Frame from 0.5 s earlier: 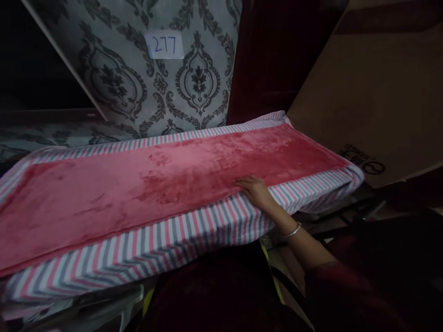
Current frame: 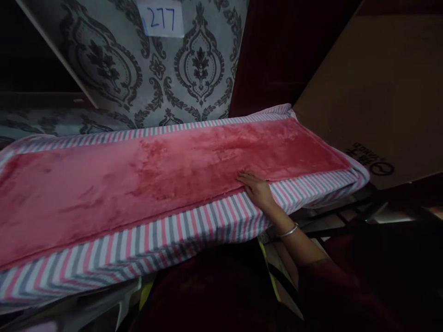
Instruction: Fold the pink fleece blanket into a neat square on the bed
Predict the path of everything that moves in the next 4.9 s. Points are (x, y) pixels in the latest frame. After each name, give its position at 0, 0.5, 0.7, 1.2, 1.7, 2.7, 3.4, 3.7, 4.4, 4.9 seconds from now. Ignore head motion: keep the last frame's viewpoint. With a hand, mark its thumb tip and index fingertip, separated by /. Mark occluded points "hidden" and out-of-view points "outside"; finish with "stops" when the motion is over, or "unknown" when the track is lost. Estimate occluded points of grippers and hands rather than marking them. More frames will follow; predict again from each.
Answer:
pink fleece blanket: (180, 172) (180, 172) (180, 172) (197, 168) (197, 162) (226, 157) (220, 163) (221, 166) (217, 166) (215, 167)
right hand: (244, 185)/(233, 180) (234, 182)/(227, 175) (212, 182)/(209, 165) (208, 188)/(202, 171) (207, 189)/(201, 169) (269, 144)/(261, 138) (328, 138)/(328, 140) (334, 137)/(332, 139) (325, 145)/(326, 148) (316, 145)/(323, 149)

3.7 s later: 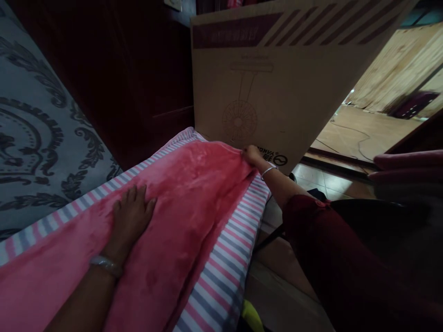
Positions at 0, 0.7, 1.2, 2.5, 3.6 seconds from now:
pink fleece blanket: (138, 267) (135, 267) (132, 271) (98, 272) (127, 272)
left hand: (153, 198)/(145, 186) (153, 200)/(146, 188) (158, 203)/(152, 187) (168, 212)/(159, 191) (161, 206)/(150, 191)
right hand: (242, 151)/(242, 152) (240, 160)/(242, 160) (234, 161)/(241, 161) (197, 140)/(199, 143) (228, 157)/(231, 156)

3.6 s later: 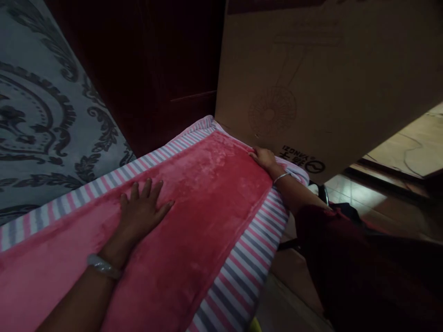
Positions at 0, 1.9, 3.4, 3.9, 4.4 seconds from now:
pink fleece blanket: (132, 267) hidden outside stops
left hand: (171, 201)/(160, 182) outside outside unknown

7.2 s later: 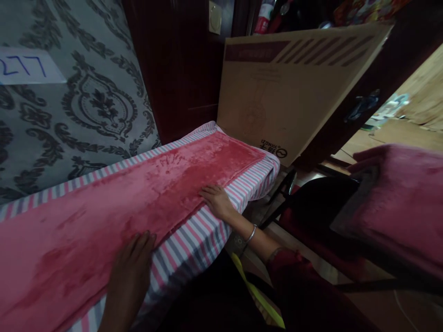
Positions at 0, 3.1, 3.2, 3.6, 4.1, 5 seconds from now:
pink fleece blanket: (128, 203) (126, 228) (124, 229) (110, 232) (107, 242) (84, 256)

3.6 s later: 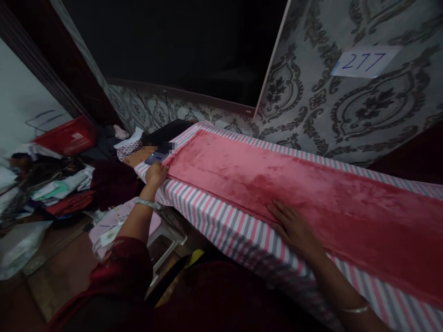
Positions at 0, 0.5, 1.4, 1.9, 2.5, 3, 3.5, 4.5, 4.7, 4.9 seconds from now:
pink fleece blanket: (294, 186) (296, 192) (297, 190) (340, 204) (347, 208) (349, 208) (343, 206) (348, 208) stops
left hand: (167, 168)/(162, 168) (166, 164)/(161, 164) (187, 144)/(187, 141) (275, 208)/(292, 206) (279, 204)/(297, 196) (284, 215)/(302, 212) (285, 216)/(304, 214) (290, 220)/(309, 215) (305, 233)/(319, 230) (270, 170)/(281, 160)
right hand: (271, 223)/(265, 206) (268, 221)/(264, 204) (266, 218)/(262, 203) (303, 191)/(300, 184) (290, 160)/(300, 148) (297, 158)/(296, 160) (297, 157)/(297, 157) (297, 163)/(307, 152) (297, 164)/(307, 153) (271, 160)/(277, 148)

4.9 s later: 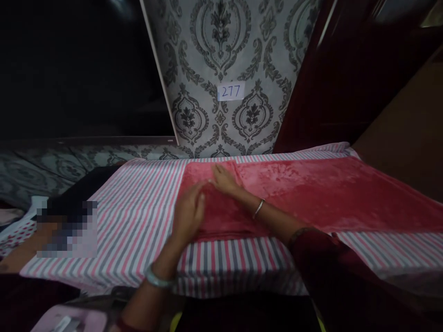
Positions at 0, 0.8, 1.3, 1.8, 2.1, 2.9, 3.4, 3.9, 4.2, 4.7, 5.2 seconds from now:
left hand: (202, 197)/(208, 183) (191, 182)/(196, 179) (203, 178)/(202, 172) (204, 177)/(203, 170) (200, 189)/(204, 183) (201, 212)/(200, 198) (198, 205)/(196, 193) (195, 185)/(199, 175) (207, 177)/(206, 170) stops
right hand: (209, 181)/(210, 168) (222, 183)/(224, 172) (213, 175)/(216, 167) (236, 179)/(237, 172) (201, 207)/(203, 191) (235, 211)/(235, 195) (204, 200)/(204, 187) (215, 184)/(214, 175) (209, 175)/(209, 167) (225, 171)/(230, 165) (235, 193)/(237, 181)

